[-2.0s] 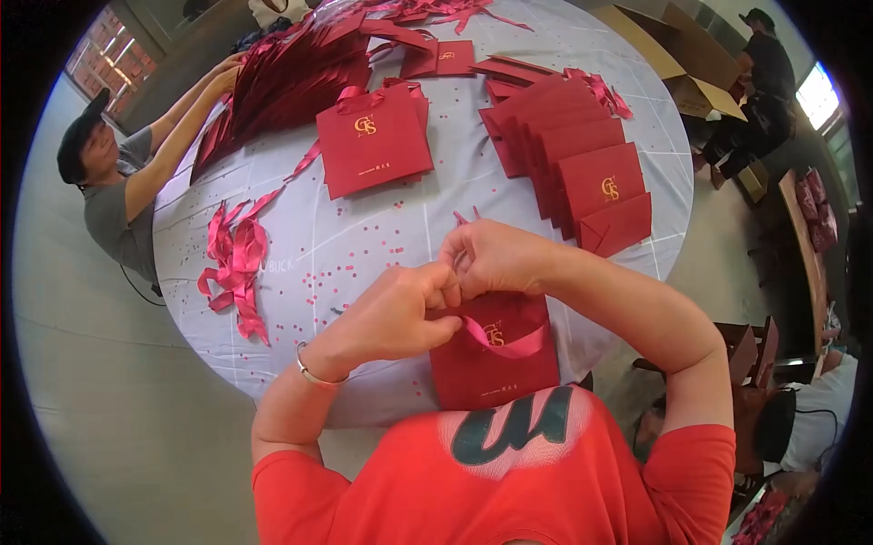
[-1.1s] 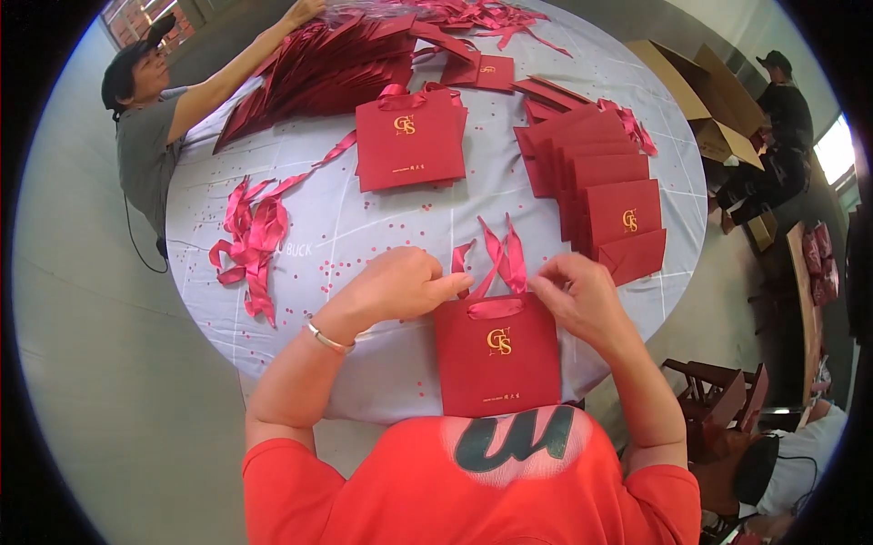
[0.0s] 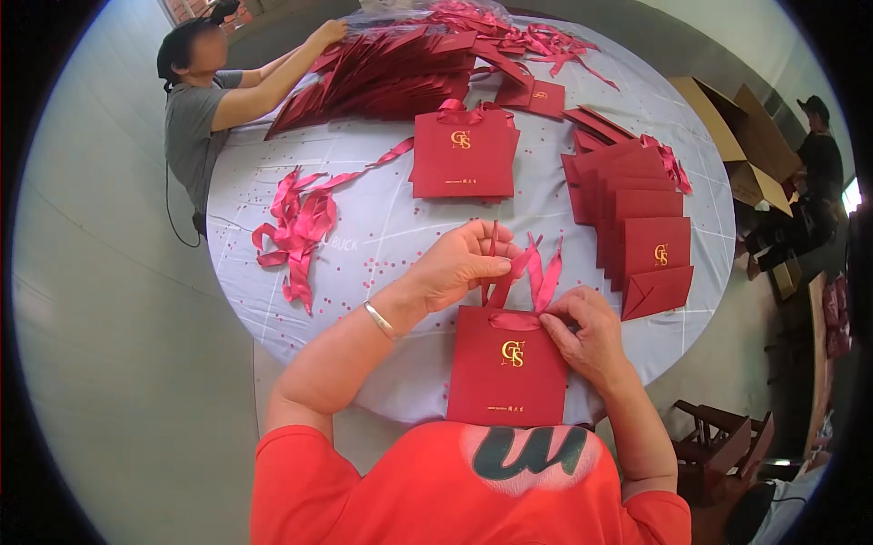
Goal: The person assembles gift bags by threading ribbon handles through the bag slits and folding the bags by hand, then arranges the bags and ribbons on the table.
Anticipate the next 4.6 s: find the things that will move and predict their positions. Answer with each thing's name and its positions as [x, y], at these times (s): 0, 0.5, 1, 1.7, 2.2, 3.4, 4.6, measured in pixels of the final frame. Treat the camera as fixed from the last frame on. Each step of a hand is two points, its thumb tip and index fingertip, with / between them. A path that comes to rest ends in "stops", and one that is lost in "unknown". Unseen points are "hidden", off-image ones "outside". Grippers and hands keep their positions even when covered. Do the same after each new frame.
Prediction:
red paper gift bag with gold logo: [509, 367] [504, 362] [500, 349] [468, 166] [468, 158] [463, 163] [463, 163]
pink satin ribbon: [514, 320] [515, 317] [507, 305] [467, 123] [472, 115] [467, 120] [467, 120]
red paper gift bag with gold logo: [657, 266] [657, 266] [657, 266] [657, 266] [657, 266] [656, 275] [546, 363]
left hand: [506, 262]/[508, 239] [492, 232]/[485, 219] [450, 192]/[444, 182] [445, 198]/[421, 174] [446, 206]/[413, 168] unknown
right hand: [544, 319]/[554, 314] [546, 319]/[557, 314] [546, 305]/[569, 298] [506, 133]/[522, 122] [478, 191]/[514, 143] [647, 271]/[662, 227] [638, 234]/[645, 219]

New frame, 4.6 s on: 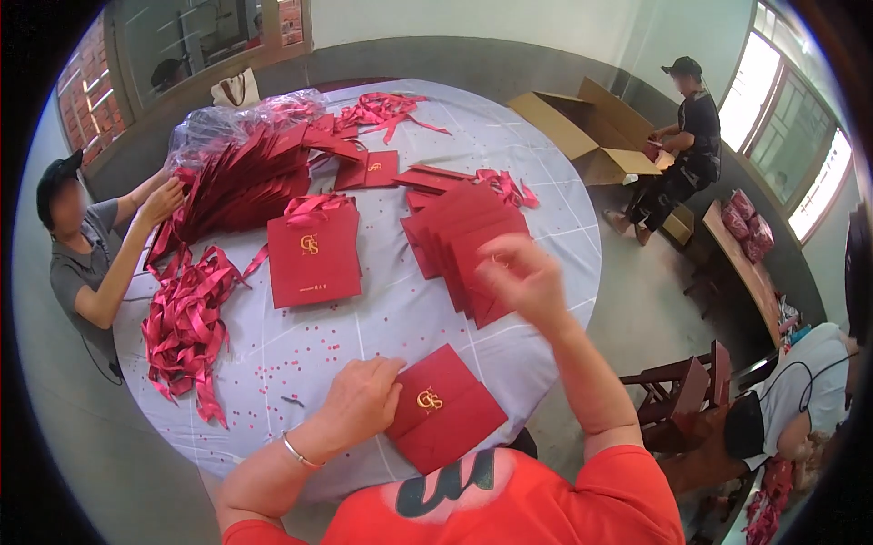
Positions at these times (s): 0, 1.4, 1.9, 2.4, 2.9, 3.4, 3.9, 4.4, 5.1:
red paper gift bag with gold logo: [441, 410] [406, 410] [390, 414] [394, 416] [406, 421] stops
pink satin ribbon: hidden [492, 148] [458, 323] [461, 375] [456, 377] [451, 382] [449, 385] [461, 333] [467, 346]
left hand: [396, 384]/[401, 363] [391, 368]/[381, 369] [381, 373]/[374, 366] [386, 376]/[381, 368] [400, 378]/[409, 372] [398, 375]/[404, 375] [394, 386]/[408, 382] [405, 385]/[408, 384] [395, 384]/[404, 378]
right hand: [483, 270]/[485, 254] [505, 151]/[497, 144] [457, 321]/[454, 304] [392, 339]/[392, 333] [432, 352]/[432, 353] [425, 359]/[423, 348] [426, 372]/[421, 364] [426, 373]/[420, 363] [426, 387]/[422, 378]

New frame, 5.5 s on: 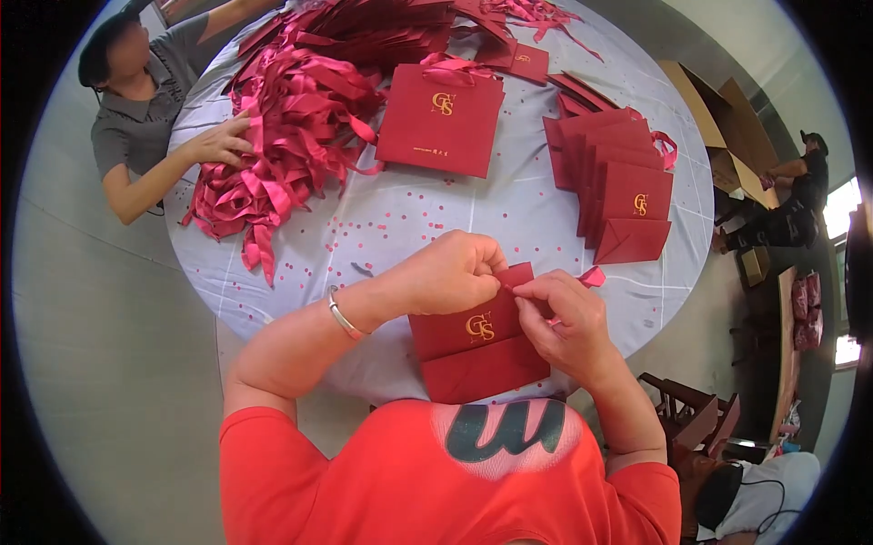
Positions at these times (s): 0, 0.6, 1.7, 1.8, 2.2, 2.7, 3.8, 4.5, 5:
pink satin ribbon: [588, 279] [589, 279] [546, 310] [549, 314] [564, 298] [540, 315] [555, 294] [517, 303] [574, 295]
left hand: [488, 285]/[497, 283] [490, 286]/[496, 281] [487, 284]/[494, 280] [491, 288]/[497, 280] [501, 308]/[501, 288] [506, 305]/[506, 287] [497, 293]/[499, 284] stops
right hand: [524, 301]/[524, 291] [518, 298]/[522, 293] [508, 286]/[519, 277] [512, 284]/[521, 276] [518, 296]/[504, 286] [509, 211]/[513, 202] [586, 302]/[589, 289] [509, 356]/[502, 334] [607, 290]/[617, 277]

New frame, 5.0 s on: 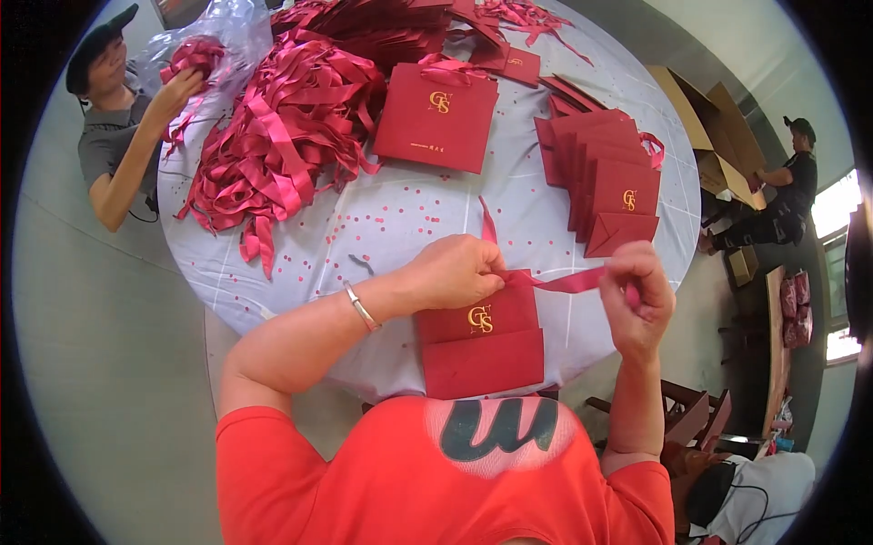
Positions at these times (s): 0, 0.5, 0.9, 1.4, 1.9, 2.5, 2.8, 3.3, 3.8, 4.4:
red paper gift bag with gold logo: [482, 334] [478, 334] [479, 333] [478, 333] [480, 333] [492, 330] [494, 333] [502, 335] stops
pink satin ribbon: [566, 283] [556, 304] [579, 260] [563, 244] [517, 276] [503, 260] [504, 257] stops
left hand: [495, 283]/[494, 274] [494, 283]/[491, 276] [494, 282]/[487, 275] [494, 284]/[488, 274] [489, 279]/[491, 267] [466, 274]/[482, 268] [457, 280]/[476, 277] [471, 289]/[483, 292] [475, 298]/[489, 299] [491, 301]/[482, 297]
right hand: [598, 278]/[607, 265] [614, 341]/[612, 326] [662, 230]/[643, 229] [648, 190]/[633, 169] [551, 271]/[533, 267] [520, 274]/[520, 265] [528, 275]/[526, 267] [533, 275]/[530, 269] [530, 277]/[528, 270] [536, 284]/[538, 273]

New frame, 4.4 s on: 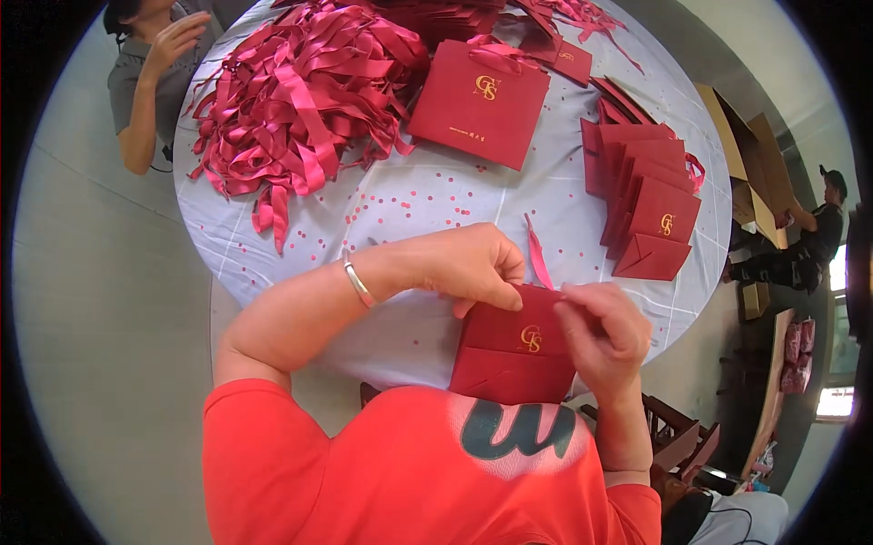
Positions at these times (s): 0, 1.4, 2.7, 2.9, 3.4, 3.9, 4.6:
pink satin ribbon: [540, 266] [540, 262] [562, 324] [556, 348] [523, 318] [526, 309] [527, 310]
left hand: [513, 309]/[504, 303] [511, 311]/[517, 299] [501, 310]/[489, 293] [499, 311]/[493, 291] [492, 309]/[493, 300] [487, 300]/[488, 290] [488, 297]/[492, 287]
right hand: [562, 300]/[568, 291] [527, 308]/[530, 305] [509, 302]/[490, 286] [503, 300]/[485, 279] [528, 214]/[537, 203] [521, 203]/[519, 201] [509, 238]/[510, 234]

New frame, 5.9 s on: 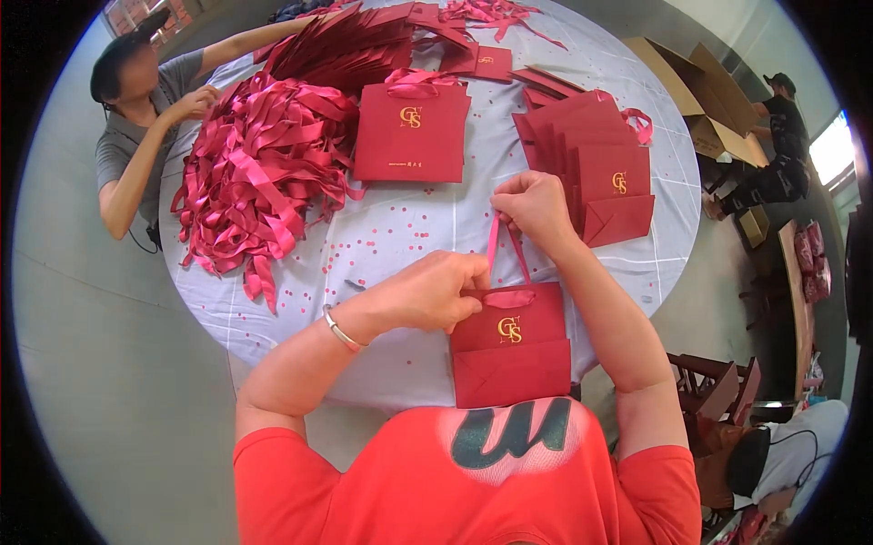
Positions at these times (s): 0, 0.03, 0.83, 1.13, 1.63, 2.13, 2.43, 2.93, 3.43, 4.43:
red paper gift bag with gold logo: [509, 345] [509, 344] [509, 319] [526, 306] [515, 267] [492, 309] [499, 310] stops
pink satin ribbon: [509, 297] [509, 296] [506, 266] [515, 253] [470, 206] [476, 225] stops
pink satin ribbon: hidden hidden [639, 124] [639, 124] [639, 124] [639, 124] [639, 124] [636, 125] [583, 206] [516, 284]
left hand: [472, 310]/[477, 298] [472, 310]/[476, 298] [471, 270]/[468, 268] [476, 256]/[474, 255] [439, 252]/[451, 255] [444, 246]/[428, 236] [464, 251]/[461, 244] [475, 281]/[477, 272] [514, 293]/[524, 294] [504, 263]/[499, 267]
right hand: [493, 198]/[499, 197] [494, 198]/[499, 197] [575, 343]/[581, 308] [568, 323]/[572, 296] [518, 327]/[495, 301] [521, 309]/[530, 284] [659, 164]/[657, 161] [643, 138]/[643, 133] [600, 222]/[605, 211] [509, 260]/[508, 234]

